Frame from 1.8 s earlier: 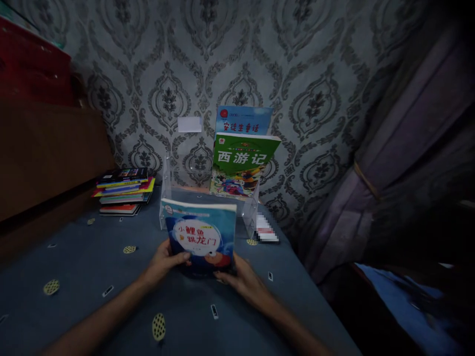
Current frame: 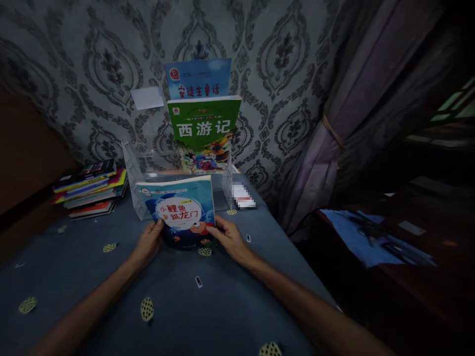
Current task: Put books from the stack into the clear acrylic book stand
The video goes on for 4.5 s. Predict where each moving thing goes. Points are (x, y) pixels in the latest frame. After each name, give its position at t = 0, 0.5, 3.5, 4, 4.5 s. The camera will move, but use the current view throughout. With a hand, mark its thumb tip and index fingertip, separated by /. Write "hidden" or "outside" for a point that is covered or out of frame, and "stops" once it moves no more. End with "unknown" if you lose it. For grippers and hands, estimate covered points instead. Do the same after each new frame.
blue picture book with carp cover: (181, 213) (188, 209) (205, 118) (207, 119) (206, 124)
left hand: (164, 217)/(173, 214) (175, 229)/(178, 215) unknown
right hand: (206, 226)/(201, 226) (210, 220)/(205, 218) (222, 133)/(219, 129) (223, 136)/(226, 135) (223, 140)/(227, 138)

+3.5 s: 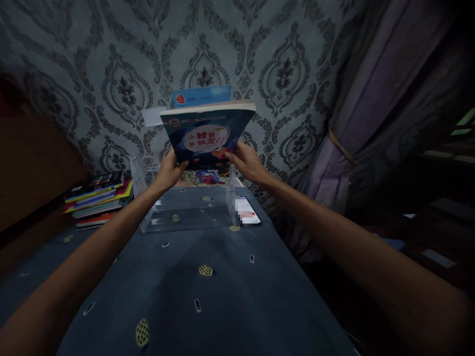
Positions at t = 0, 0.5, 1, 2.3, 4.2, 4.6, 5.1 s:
blue picture book with carp cover: (207, 137) (210, 138) (209, 142) (209, 153) stops
right hand: (223, 152)/(221, 147) (225, 154)/(228, 152) (225, 157)/(229, 155) (228, 155)/(227, 139) (238, 134)/(223, 151) (235, 142)/(224, 148) unknown

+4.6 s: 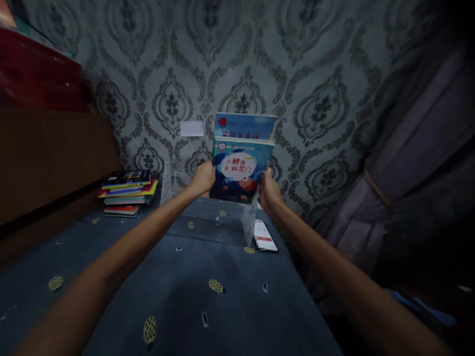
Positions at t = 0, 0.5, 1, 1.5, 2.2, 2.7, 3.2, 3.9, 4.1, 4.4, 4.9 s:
black book with colorful pictures: (128, 177) (128, 177) (128, 177) (128, 177) (128, 177) (130, 176) (130, 180) (126, 189) (127, 197) (124, 212) (114, 238)
left hand: (214, 167)/(216, 167) (213, 170)/(215, 169) (211, 172)/(215, 171) (210, 174)/(215, 174) (151, 176)/(154, 173) (146, 181)/(141, 175) (140, 187)/(137, 180) (129, 201)/(135, 193) (126, 211)/(133, 201) (118, 227)/(130, 217) (92, 258)/(115, 244)

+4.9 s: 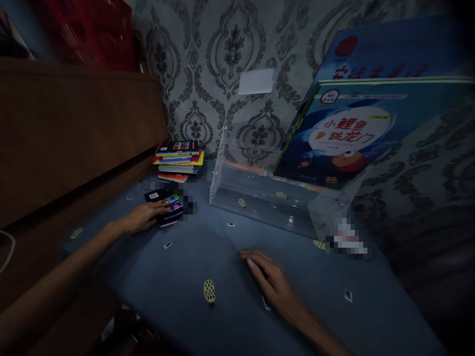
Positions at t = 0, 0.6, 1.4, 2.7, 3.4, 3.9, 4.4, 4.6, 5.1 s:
black book with colorful pictures: (168, 204) (170, 211) (216, 256) (237, 255) (227, 248) stops
left hand: (153, 218)/(170, 210) (170, 210)/(163, 196) (216, 253)/(219, 225) (245, 240)/(243, 230) (260, 262)/(258, 253) (260, 259)/(252, 253) (262, 258)/(253, 255) (261, 259)/(252, 254) (252, 253)/(251, 251)
right hand: (248, 261)/(237, 258) (247, 260)/(236, 259) (259, 251)/(249, 245) (272, 243)/(267, 235) (278, 244)/(266, 242) (281, 247)/(268, 243) (283, 248)/(268, 242) (283, 249)/(268, 244) (253, 268)/(253, 254)

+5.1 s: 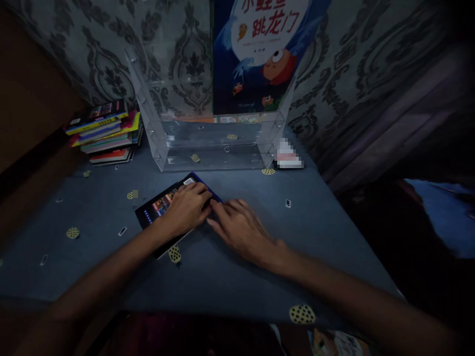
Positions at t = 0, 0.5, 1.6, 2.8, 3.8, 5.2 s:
black book with colorful pictures: (176, 212) (170, 212) (168, 202) (162, 210) (162, 209) (165, 205)
left hand: (209, 203)/(209, 201) (198, 191)/(195, 184) (183, 212)/(190, 200) (171, 238)/(183, 231) (174, 238)/(183, 231) (153, 197)/(153, 193)
right hand: (208, 217)/(209, 204) (201, 197)/(198, 183) (193, 183)/(190, 175) (194, 237)/(179, 228) (194, 243)/(176, 231) (182, 205)/(179, 192)

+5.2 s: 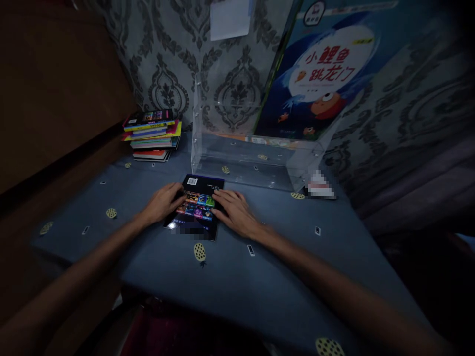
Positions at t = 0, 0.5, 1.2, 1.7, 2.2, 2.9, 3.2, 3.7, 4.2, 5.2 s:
left hand: (186, 196)/(185, 193) (187, 191)/(191, 182) (189, 189)/(192, 183) (209, 188)/(215, 182) (215, 189)/(223, 183) (217, 191)/(223, 185) (218, 192)/(224, 185) (221, 195)/(226, 187) (219, 199)/(226, 196) (215, 213)/(223, 211)
right hand: (212, 209)/(209, 196) (209, 203)/(214, 184) (210, 204)/(216, 186) (211, 204)/(217, 184) (211, 204)/(217, 184) (212, 211)/(215, 190) (212, 213)/(216, 192) (213, 227)/(213, 205) (216, 232)/(212, 215) (219, 238)/(213, 230)

